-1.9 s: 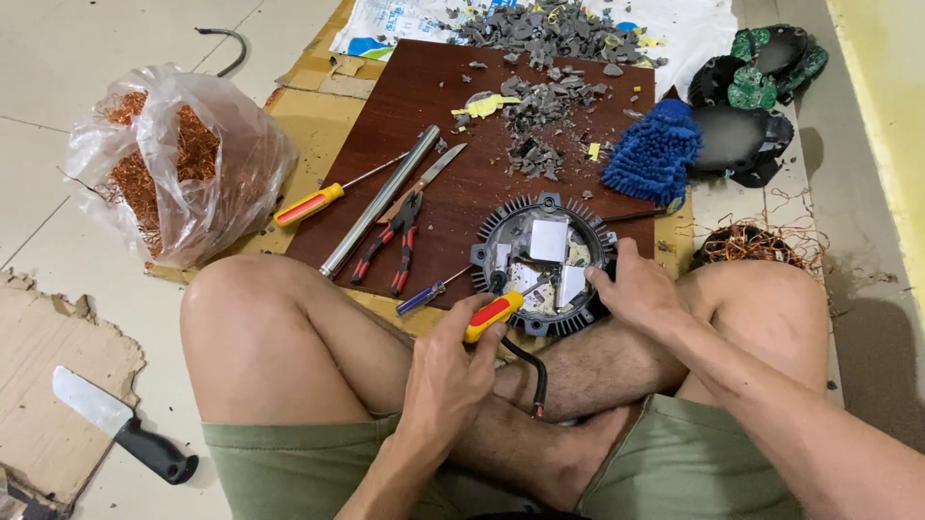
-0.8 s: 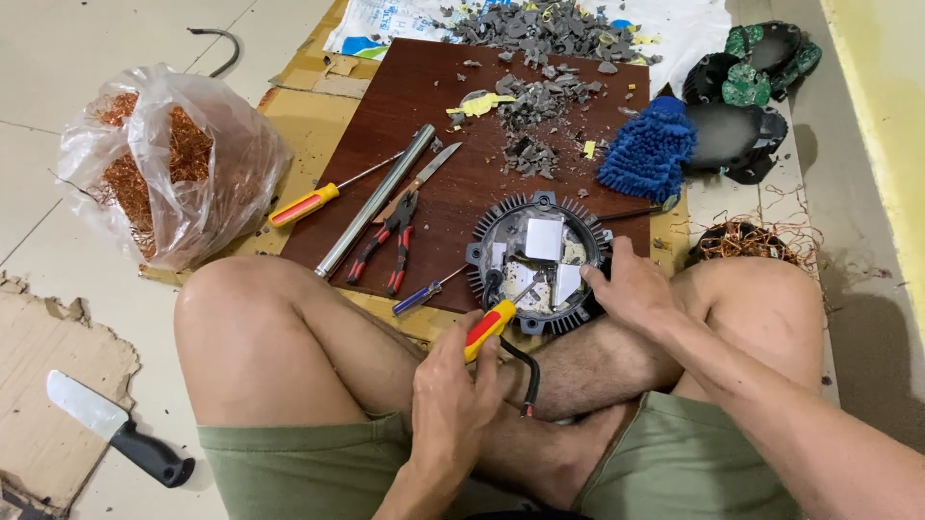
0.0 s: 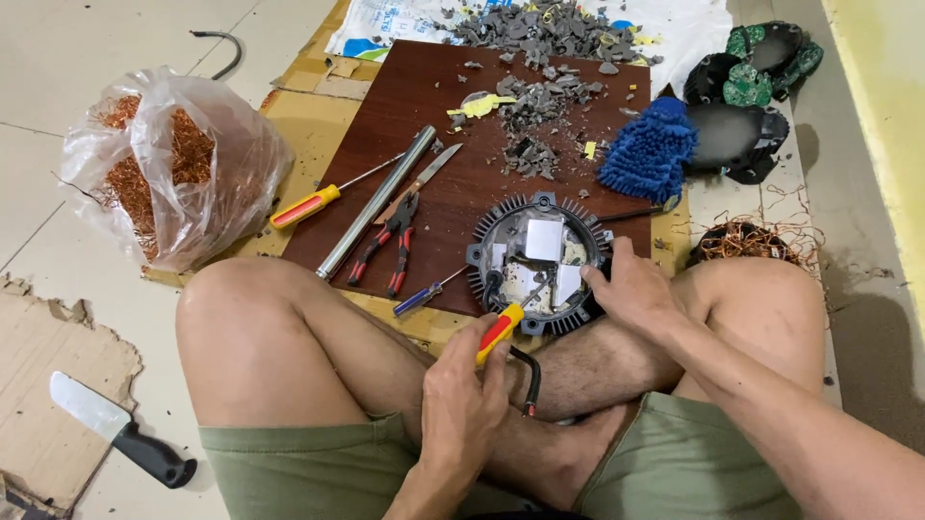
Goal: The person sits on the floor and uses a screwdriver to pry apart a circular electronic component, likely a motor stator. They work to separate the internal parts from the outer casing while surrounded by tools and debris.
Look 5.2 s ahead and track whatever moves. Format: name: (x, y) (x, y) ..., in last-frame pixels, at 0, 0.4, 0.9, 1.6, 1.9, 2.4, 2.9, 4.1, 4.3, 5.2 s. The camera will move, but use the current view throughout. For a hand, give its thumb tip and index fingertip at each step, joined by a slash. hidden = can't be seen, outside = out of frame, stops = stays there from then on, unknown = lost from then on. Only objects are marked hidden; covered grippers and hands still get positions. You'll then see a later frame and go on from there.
round finned metal housing with cable: (542, 264) (542, 264) (542, 262) (542, 262) (541, 260) (544, 261) (544, 261) (565, 256) (568, 253) (570, 235)
short yellow and red screwdriver: (509, 319) (506, 317) (421, 236) (435, 250) (429, 245) (432, 246) (406, 233) (422, 231) stops
blue-handled screwdriver: (432, 290) (432, 290) (432, 290) (432, 290) (432, 290) (432, 290) (432, 290) (452, 263) (458, 256) (469, 287)
left hand: (503, 345)/(498, 319) (499, 344)/(493, 316) (400, 237)/(395, 228) (414, 249)/(411, 247) (408, 246)/(406, 244) (407, 245)/(406, 244) (387, 244)/(384, 236) (448, 278)/(436, 280) (449, 274)/(447, 267) (457, 292)/(471, 284)
right hand: (584, 268)/(608, 261) (584, 270)/(610, 264) (546, 296)/(548, 300) (547, 294)/(557, 302) (541, 313)/(538, 298) (765, 198)/(767, 206) (784, 231)/(808, 226) (602, 218)/(621, 224) (608, 227)/(621, 223) (593, 204)/(596, 175)

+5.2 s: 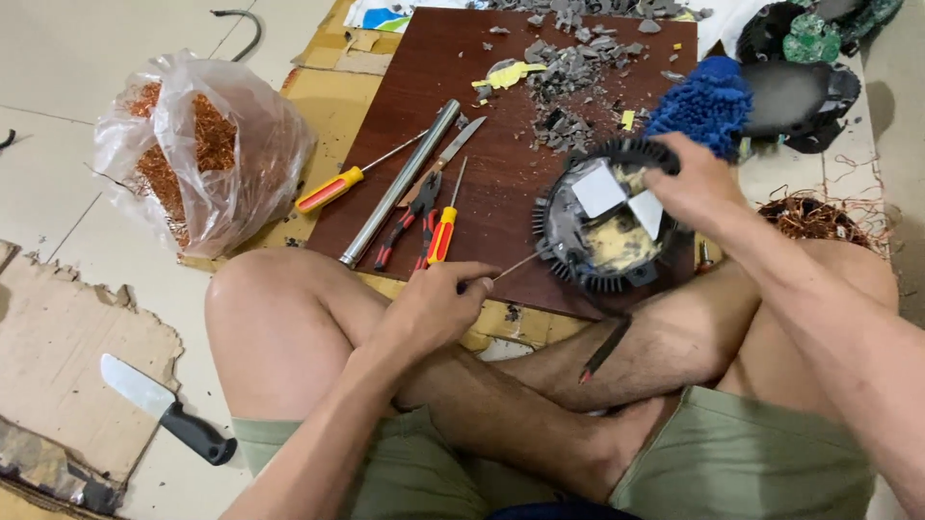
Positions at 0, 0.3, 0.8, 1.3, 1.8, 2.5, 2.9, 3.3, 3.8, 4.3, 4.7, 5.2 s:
round finned metal housing with cable: (608, 217) (604, 228) (604, 225) (607, 233) (602, 231) (602, 232) (599, 234) (580, 234) (595, 235) stops
blue-handled screwdriver: (499, 276) (504, 284) (516, 284) (525, 285) (514, 279) (522, 283) (516, 277) (511, 279) (533, 283) (523, 290) (515, 296) (541, 294)
left hand: (486, 281)/(501, 270) (488, 290)/(503, 282) (544, 273)/(543, 279) (515, 288)/(525, 282) (501, 286)/(508, 292) (512, 290)/(521, 281) (495, 285)/(508, 292) (487, 282)/(489, 297) (511, 305)/(510, 296) (525, 299)/(525, 299) (500, 306)/(511, 304) (527, 309)/(539, 292)
right hand: (634, 181)/(637, 148) (641, 183)/(635, 149) (639, 191)/(629, 150) (637, 196)/(635, 162) (646, 195)/(639, 154) (635, 201)/(635, 166) (634, 197)/(628, 162) (612, 189)/(594, 151) (627, 191)/(624, 159) (623, 203)/(617, 167) (627, 200)/(616, 160) (623, 203)/(639, 166)

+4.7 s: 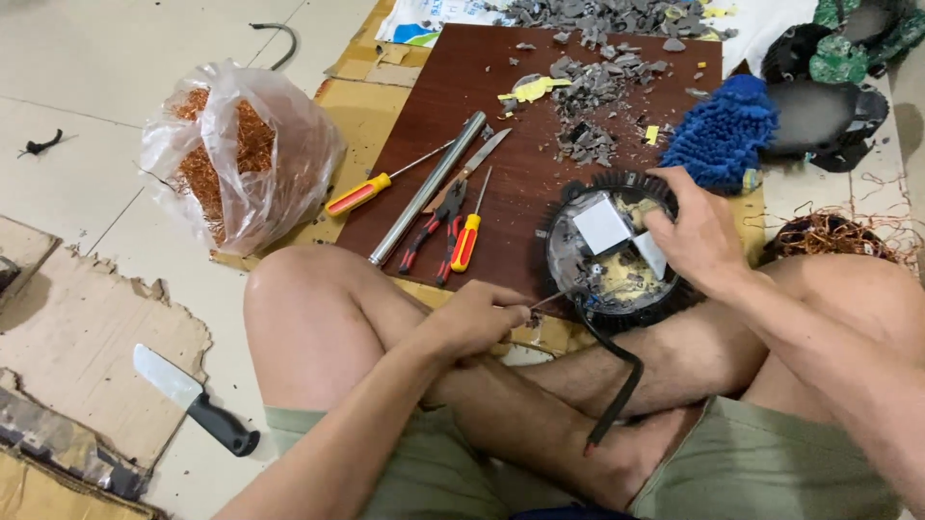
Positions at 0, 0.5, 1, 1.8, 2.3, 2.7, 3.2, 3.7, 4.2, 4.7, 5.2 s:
blue-handled screwdriver: (538, 303) (564, 303) (521, 294) (544, 315) hidden hidden hidden (541, 275) (553, 289) hidden hidden
left hand: (522, 313)/(532, 312) (549, 316)/(561, 301) (513, 311)/(524, 288) (532, 330)/(544, 324) (535, 316)/(529, 325) (509, 321)/(508, 334) (531, 319)/(536, 331) (520, 302)/(530, 287) (540, 315)/(539, 307) (562, 317)/(561, 319) (576, 335)/(573, 339)
right hand: (651, 214)/(640, 175) (646, 217)/(663, 181) (618, 292)/(608, 270) (609, 225)/(650, 219) (652, 230)/(656, 210) (641, 230)/(649, 210) (643, 226)/(654, 204) (672, 220)/(685, 209) (683, 229)/(700, 212) (683, 233)/(700, 202) (681, 235)/(694, 207)

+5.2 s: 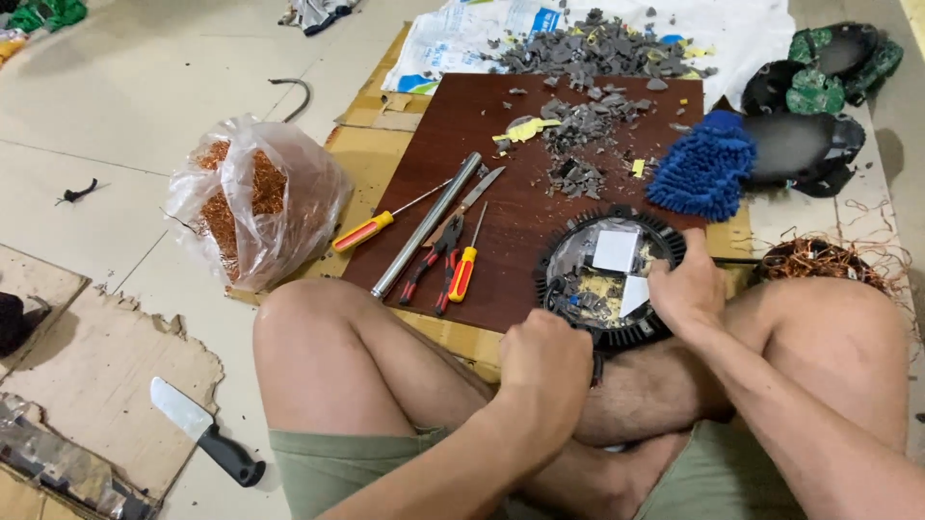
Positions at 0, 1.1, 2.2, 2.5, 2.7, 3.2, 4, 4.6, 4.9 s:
blue-handled screwdriver: hidden (532, 311) (521, 291) (518, 308) (520, 307) (525, 306) hidden hidden hidden
left hand: (561, 359)/(560, 363) (514, 333)/(536, 326) (513, 295)/(515, 290) (496, 323)/(503, 326) (513, 338)/(515, 346) (502, 326)/(522, 310) (523, 348)/(526, 335) (516, 357)/(518, 352) (524, 369)/(527, 361)
right hand: (659, 262)/(671, 234) (639, 220)/(657, 225) (623, 230)/(638, 228) (612, 231)/(631, 231) (610, 232)/(631, 232) (634, 231)/(654, 235) (644, 227)/(662, 234) (642, 227)/(662, 236) (640, 228)/(662, 228)

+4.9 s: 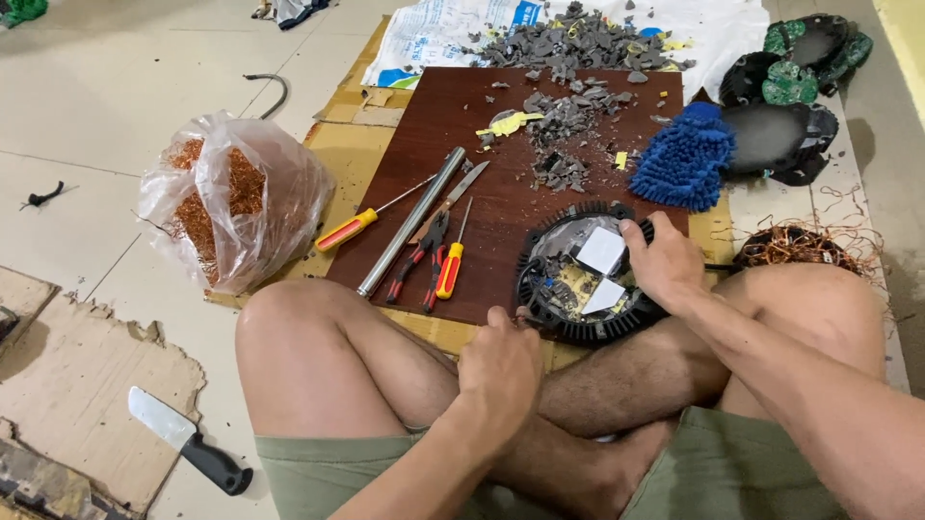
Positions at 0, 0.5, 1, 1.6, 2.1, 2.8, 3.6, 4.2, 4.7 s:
left hand: (515, 363)/(517, 355) (514, 345)/(510, 352) (518, 322)/(512, 333) (524, 328)/(515, 327) (514, 332)/(507, 339) (503, 352)/(502, 345) (509, 340)/(506, 323) (512, 318)/(505, 325) (529, 324)/(529, 327)
right hand: (627, 219)/(648, 219) (623, 217)/(641, 221) (615, 224)/(631, 230) (609, 227)/(626, 232) (614, 224)/(631, 230) (617, 224)/(636, 228) (615, 225)/(633, 231) stops

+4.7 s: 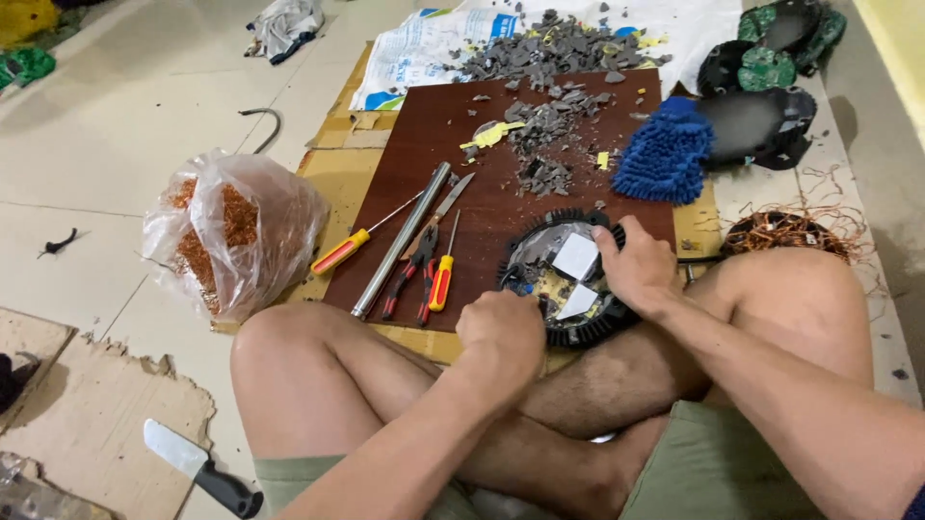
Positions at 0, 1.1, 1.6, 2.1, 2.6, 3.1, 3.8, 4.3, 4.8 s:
round finned metal housing with cable: (572, 279) (573, 268) (576, 268) (578, 269) (580, 266) (580, 276) (572, 270) (576, 250) (569, 143)
blue-handled screwdriver: hidden (503, 295) (501, 290) (498, 301) hidden hidden (480, 305) (457, 273) (447, 274)
left hand: (515, 333)/(516, 335) (470, 336)/(474, 344) (471, 323)/(490, 298) (475, 322)/(482, 313) (493, 330)/(493, 336) (511, 303)/(510, 310) (462, 316)/(476, 309) (457, 290)/(454, 282) (447, 287)/(441, 288)
right hand: (591, 230)/(608, 237) (610, 224)/(627, 239) (599, 229)/(621, 235) (607, 226)/(628, 233) (616, 226)/(637, 227) (616, 234)/(633, 232) (611, 230)/(630, 232) (586, 223)/(620, 246) (565, 157)/(601, 134)

